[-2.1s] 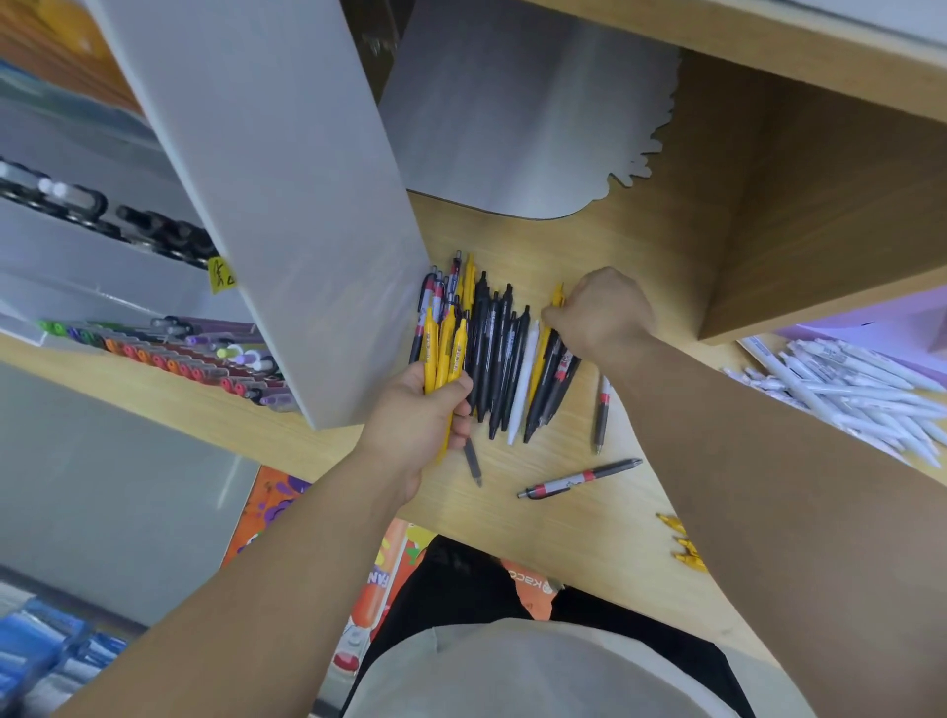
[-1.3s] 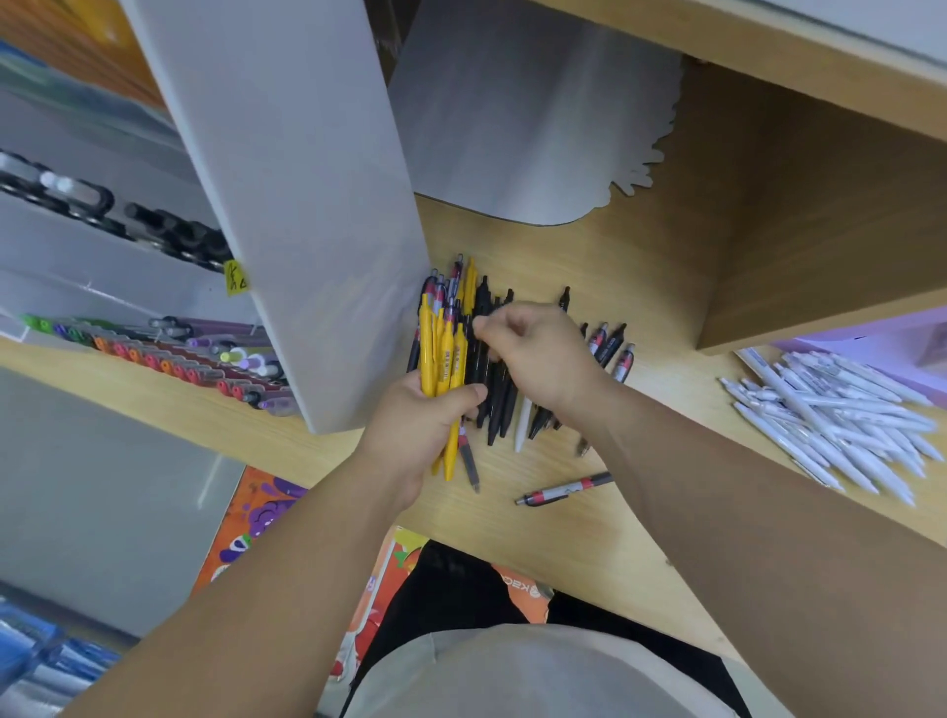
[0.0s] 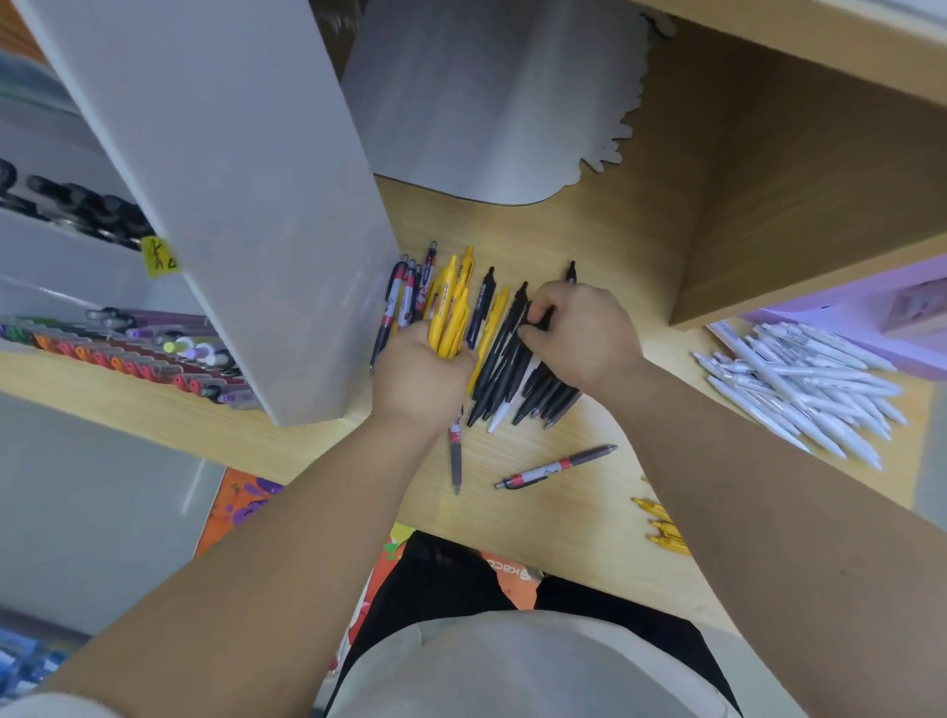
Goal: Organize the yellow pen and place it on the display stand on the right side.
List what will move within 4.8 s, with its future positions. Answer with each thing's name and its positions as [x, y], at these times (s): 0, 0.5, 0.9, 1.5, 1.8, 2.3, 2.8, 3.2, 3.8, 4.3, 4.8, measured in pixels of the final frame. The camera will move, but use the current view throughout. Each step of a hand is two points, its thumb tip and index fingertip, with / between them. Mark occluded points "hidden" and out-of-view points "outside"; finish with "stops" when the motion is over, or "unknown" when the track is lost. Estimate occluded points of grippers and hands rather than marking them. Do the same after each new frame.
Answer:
bunch of yellow pens: [448, 326] [483, 317] [483, 310] [430, 368] [516, 387] [680, 447] [753, 482] [806, 510] [782, 471] hidden hidden
pile of yellow pens: [664, 529] [664, 529] [664, 529] [664, 529] [664, 529] [664, 529] [664, 529] [664, 529] [664, 529] [822, 564] [831, 553]
white pen: [507, 403] [507, 403] [507, 403] [523, 361] [684, 366] outside hidden hidden hidden hidden hidden
left hand: [466, 344]/[463, 356] [492, 334]/[481, 342] [500, 334]/[478, 337] [457, 365]/[442, 382] [540, 384]/[544, 398] [706, 445]/[704, 457] [779, 473]/[778, 490] [842, 561]/[849, 513] [740, 533]/[717, 531] [710, 573]/[682, 439] [716, 571]/[730, 431]
right hand: [528, 323]/[529, 321] [536, 343]/[556, 336] [529, 345]/[556, 363] [528, 335]/[538, 359] [649, 336]/[658, 352] [890, 361]/[894, 351] [848, 403]/[843, 394] [786, 483]/[795, 502] [764, 467]/[785, 472] [732, 504]/[728, 446] [749, 506]/[754, 447]

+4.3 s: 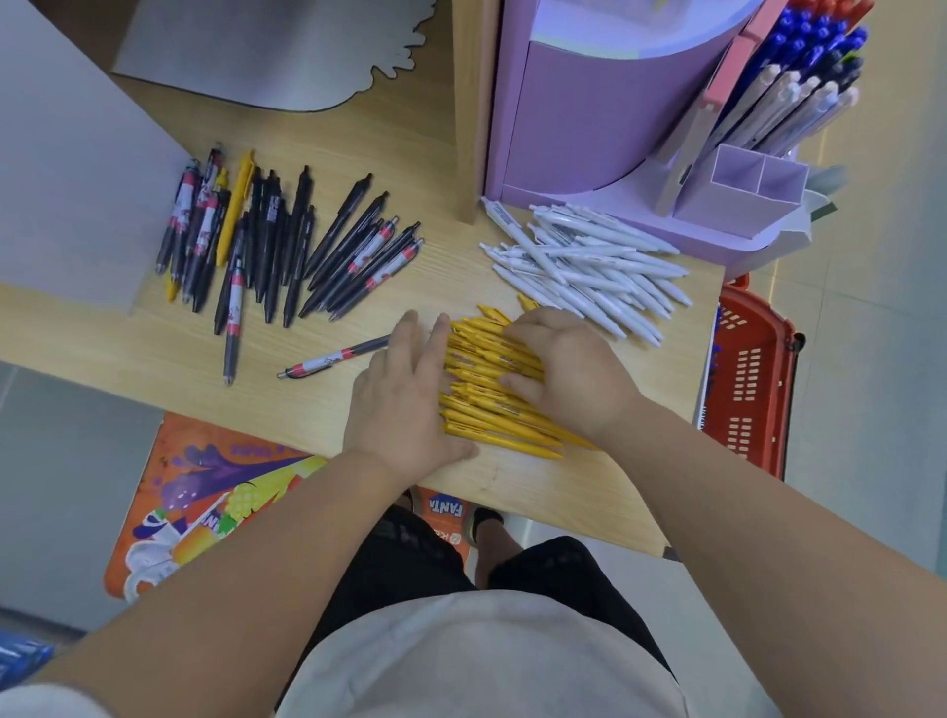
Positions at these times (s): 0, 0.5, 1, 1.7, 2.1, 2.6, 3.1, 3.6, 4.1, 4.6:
pile of yellow pens: [496, 385] [514, 385] [520, 427] [529, 420] [529, 432] [545, 408] stops
yellow pen: [234, 207] [234, 207] [234, 207] [234, 207] [234, 207] [234, 207] [234, 207] [243, 238] [269, 220] [286, 167]
yellow pen: [175, 284] [175, 284] [175, 284] [175, 284] [175, 284] [175, 284] [175, 284] [175, 284] [175, 284] [218, 219]
left hand: [483, 448]/[442, 314] [490, 448]/[501, 309] [499, 480]/[491, 365] [516, 478]/[498, 352] [492, 467]/[477, 332] [242, 292]/[221, 271] [208, 252]/[205, 222] [193, 237]/[212, 232] [201, 212]/[212, 196] [183, 214]/[193, 203]
right hand: [503, 379]/[507, 328] [522, 382]/[532, 328] [534, 399]/[530, 371] [526, 432]/[542, 358] [513, 384]/[526, 337] [339, 281]/[361, 237] [319, 264]/[338, 235] [236, 183]/[251, 203] [272, 197]/[297, 207] [291, 120]/[284, 139]

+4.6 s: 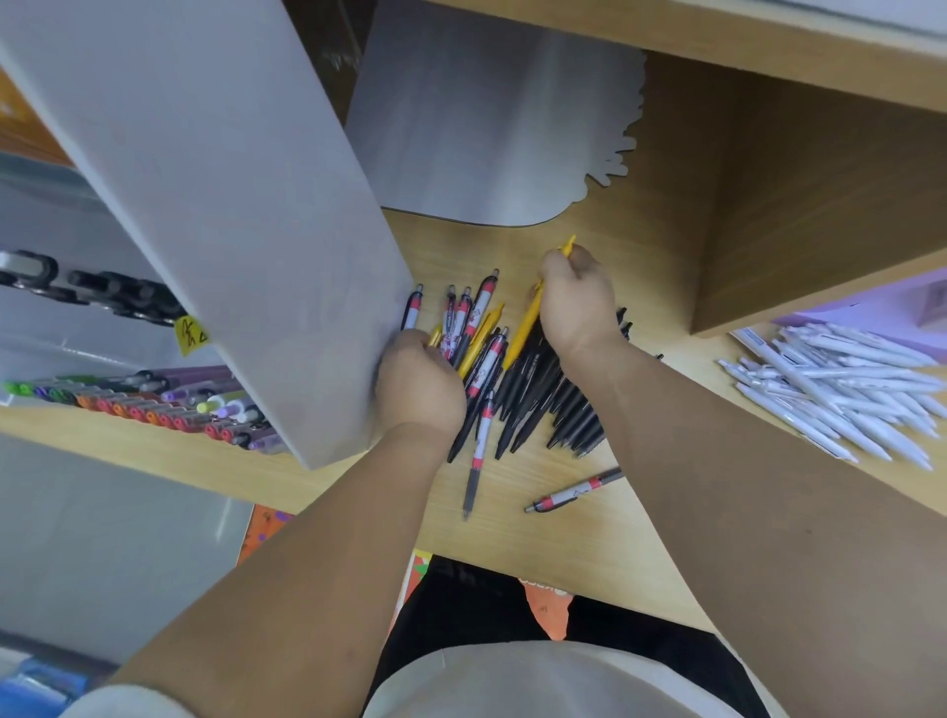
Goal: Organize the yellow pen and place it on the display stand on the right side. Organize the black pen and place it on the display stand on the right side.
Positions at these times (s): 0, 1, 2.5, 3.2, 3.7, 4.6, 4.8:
pile of yellow pens: [810, 540] [810, 540] [810, 540] [787, 566] [814, 532] stops
yellow pen: [539, 303] [575, 311] [791, 500] hidden hidden hidden hidden
yellow pen: [479, 342] [512, 311] hidden hidden hidden hidden hidden
yellow pen: [435, 340] [460, 366] [899, 640] hidden hidden hidden hidden
grey pen with red and white label: [577, 490] [577, 490] [577, 490] [577, 490] [589, 486] [644, 400] [644, 403]
left hand: [422, 349]/[420, 331] [455, 354]/[446, 362] [784, 552]/[766, 566] [714, 547]/[722, 550] [559, 444]/[545, 408] [492, 435]/[475, 390] [492, 432]/[473, 395]
right hand: [554, 261]/[539, 277] [531, 279]/[541, 279] [809, 525]/[781, 497] [775, 524]/[763, 494] [653, 480]/[658, 460] [612, 384]/[651, 384] [619, 390]/[637, 395]

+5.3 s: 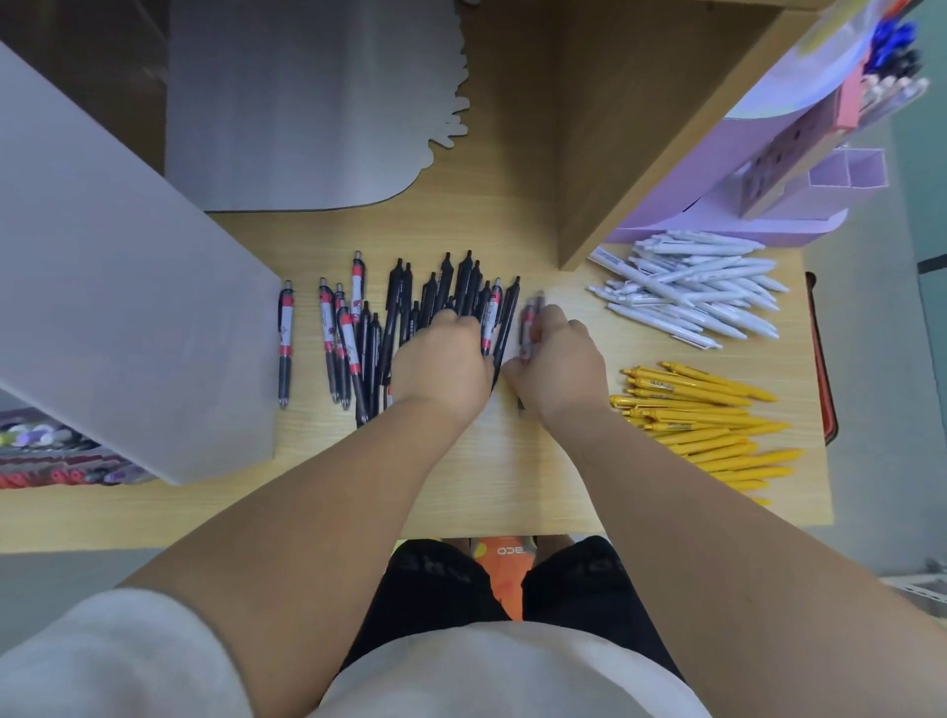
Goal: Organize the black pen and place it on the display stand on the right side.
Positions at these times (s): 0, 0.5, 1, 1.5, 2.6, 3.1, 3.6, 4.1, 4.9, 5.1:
grey pen with red and white label: [533, 348] [536, 356] [398, 380] hidden hidden hidden hidden hidden hidden hidden
grey pen with red and white label: [395, 433] [395, 433] [395, 433] [395, 433] [395, 433] [395, 433] [416, 444] [389, 400] [374, 338] [366, 330]
bunch of red-labelled grey pens: [528, 338] [529, 340] [383, 370] [317, 363] [313, 330] [314, 330] [323, 328] [323, 341] stops
bunch of black pens: [436, 314] [436, 314] [436, 314] [436, 314] [445, 316] [471, 314] [487, 315] [487, 315] [490, 321] [481, 330]
left hand: [483, 346]/[466, 340] [492, 348]/[484, 360] [375, 390]/[396, 387] [337, 388]/[342, 366] [333, 369]/[316, 350] [348, 372]/[334, 363] [353, 367]/[326, 360] [387, 409]/[375, 420] [359, 385]/[369, 380] [400, 358]/[392, 363]
right hand: [517, 358]/[533, 333] [535, 358]/[541, 368] [378, 367]/[407, 377] [326, 347]/[353, 384] [398, 375]/[351, 350] [406, 372]/[391, 352] [436, 412]/[419, 405] [403, 380]/[395, 373] [425, 399]/[421, 375] [481, 335]/[489, 317]

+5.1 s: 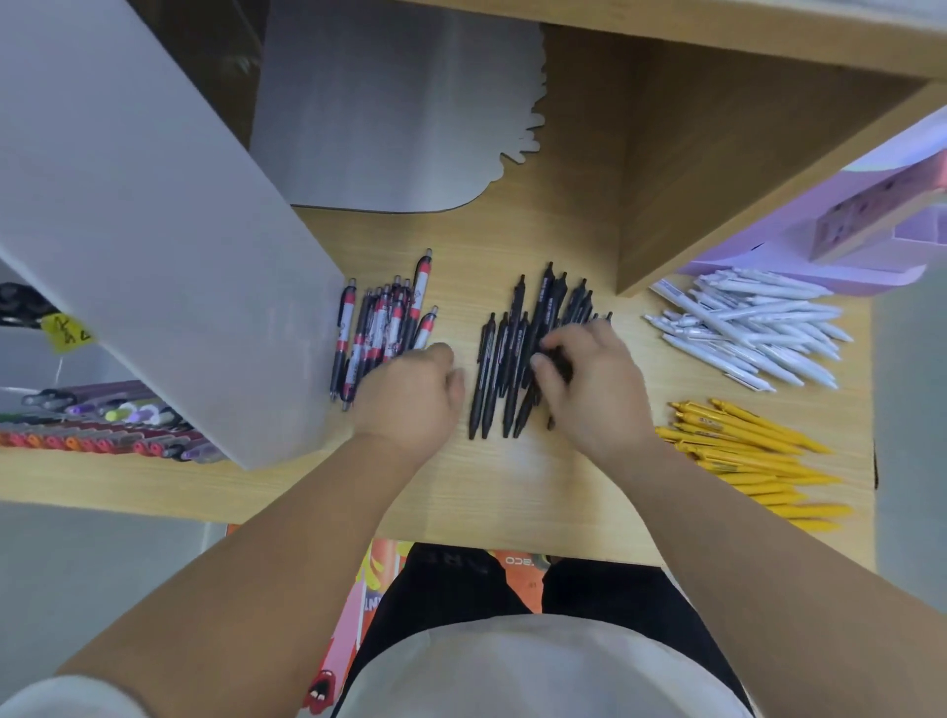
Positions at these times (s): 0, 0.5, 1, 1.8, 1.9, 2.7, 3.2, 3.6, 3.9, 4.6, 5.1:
grey pen with red and white label: [422, 335] [420, 367] stops
bunch of black pens: [536, 348] [533, 360] [531, 388] [538, 406] [539, 408] [530, 405] [524, 409] [532, 401] [541, 400] [537, 421] [533, 422]
black pen: hidden hidden hidden hidden hidden hidden hidden hidden [594, 393] [601, 372] [600, 381]
left hand: [453, 367]/[443, 370] [516, 347]/[496, 342] [501, 391]/[484, 382] [521, 385]/[524, 397] [516, 390]/[518, 398] [522, 384]/[524, 387] [519, 387]/[519, 388] [545, 383]/[546, 373] [563, 396]/[563, 370] [565, 433]/[569, 409] [565, 431]/[559, 414]
right hand: [536, 354]/[545, 336] [529, 374]/[565, 340] [571, 404]/[565, 364] [541, 395]/[547, 378] [542, 404]/[552, 387] [531, 397]/[527, 384] [530, 402]/[515, 392] [547, 391]/[530, 383] [562, 373]/[556, 376] [563, 321]/[559, 303] [552, 351]/[545, 315]

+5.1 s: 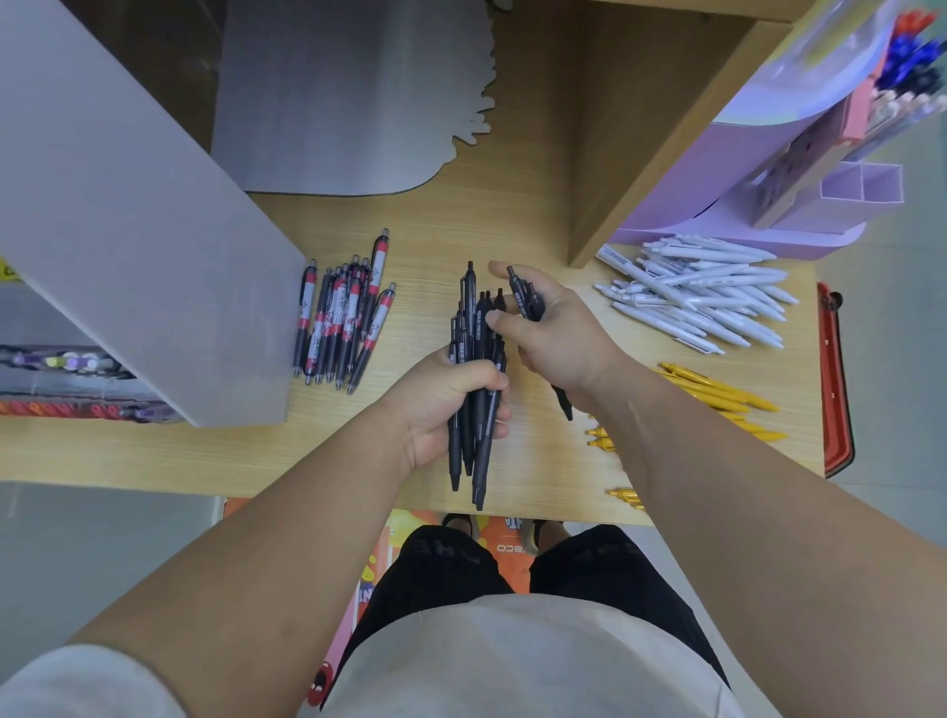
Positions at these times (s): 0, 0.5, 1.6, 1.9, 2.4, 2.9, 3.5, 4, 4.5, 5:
bunch of black pens: [476, 382] [473, 376] [256, 654] outside outside outside outside outside outside outside
black pen: [540, 340] [575, 369] [455, 515] [81, 649] outside outside outside outside outside outside
left hand: [507, 389]/[501, 373] [514, 367]/[506, 344] [283, 601]/[285, 592] outside outside outside outside outside outside outside
right hand: [492, 314]/[486, 280] [554, 299]/[521, 318] [377, 452]/[388, 465] outside outside outside outside unknown

